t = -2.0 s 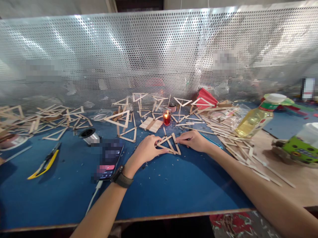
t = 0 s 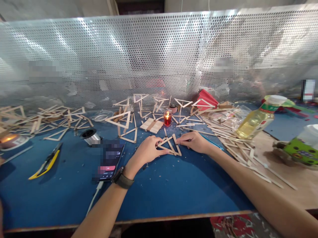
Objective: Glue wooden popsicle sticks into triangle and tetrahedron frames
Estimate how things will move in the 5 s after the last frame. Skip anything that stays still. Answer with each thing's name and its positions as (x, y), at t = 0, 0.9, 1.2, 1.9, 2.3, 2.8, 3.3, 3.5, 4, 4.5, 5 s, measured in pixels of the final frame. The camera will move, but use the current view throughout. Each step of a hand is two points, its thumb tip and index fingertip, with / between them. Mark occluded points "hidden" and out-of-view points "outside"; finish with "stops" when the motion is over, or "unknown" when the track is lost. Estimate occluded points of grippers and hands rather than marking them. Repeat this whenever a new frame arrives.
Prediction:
left hand: (171, 151)/(164, 146) (171, 151)/(163, 147) (170, 151)/(163, 146) (170, 151)/(164, 145) (170, 150)/(163, 147) (170, 150)/(163, 147) (169, 147)/(163, 144) (165, 142)/(162, 143) (159, 140)/(161, 142) stops

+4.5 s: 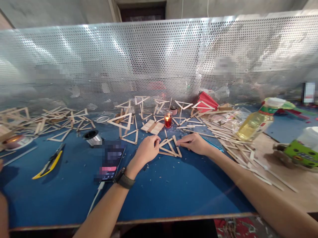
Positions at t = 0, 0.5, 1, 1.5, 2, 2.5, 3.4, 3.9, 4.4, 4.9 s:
left hand: (158, 141)/(161, 142) (161, 142)/(162, 143) (161, 142)/(162, 143) (158, 140)/(162, 143) (157, 135)/(160, 134) (156, 132)/(157, 134) (154, 131)/(156, 127) (152, 142)/(154, 136) (145, 142)/(144, 141) (147, 141)/(145, 143)

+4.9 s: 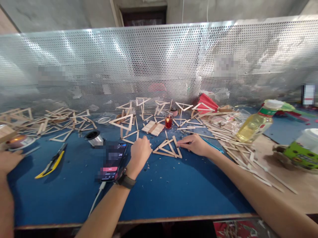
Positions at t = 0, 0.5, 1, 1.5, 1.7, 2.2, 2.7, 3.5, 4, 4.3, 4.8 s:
left hand: (148, 141)/(146, 143) (154, 130)/(154, 139) (157, 132)/(161, 134) (149, 137)/(149, 142) (150, 136)/(149, 143) (155, 142)/(157, 143) (156, 144)/(157, 146) (158, 144)/(157, 147) (157, 144)/(156, 147) (156, 144)/(156, 147) (155, 145)/(155, 148)

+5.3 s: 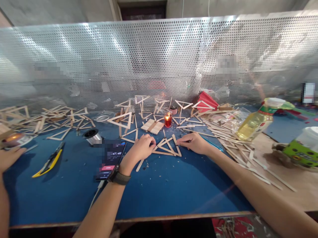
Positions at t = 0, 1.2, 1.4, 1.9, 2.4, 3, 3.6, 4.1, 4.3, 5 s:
left hand: (155, 144)/(154, 147) (155, 145)/(155, 148) (155, 145)/(153, 149) (152, 139)/(152, 142) (155, 138)/(157, 137) (156, 136)/(157, 136) (156, 135)/(157, 134) (153, 141)/(159, 139) stops

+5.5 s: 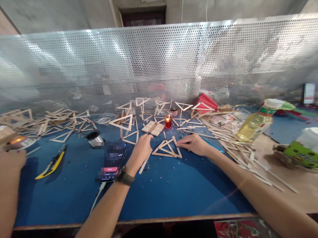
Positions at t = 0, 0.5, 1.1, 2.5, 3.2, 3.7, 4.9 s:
left hand: (149, 142)/(155, 139) (153, 138)/(155, 134) (157, 133)/(159, 134) (153, 130)/(151, 137) (157, 131)/(156, 130) (161, 137)/(162, 137) (163, 142)/(162, 141)

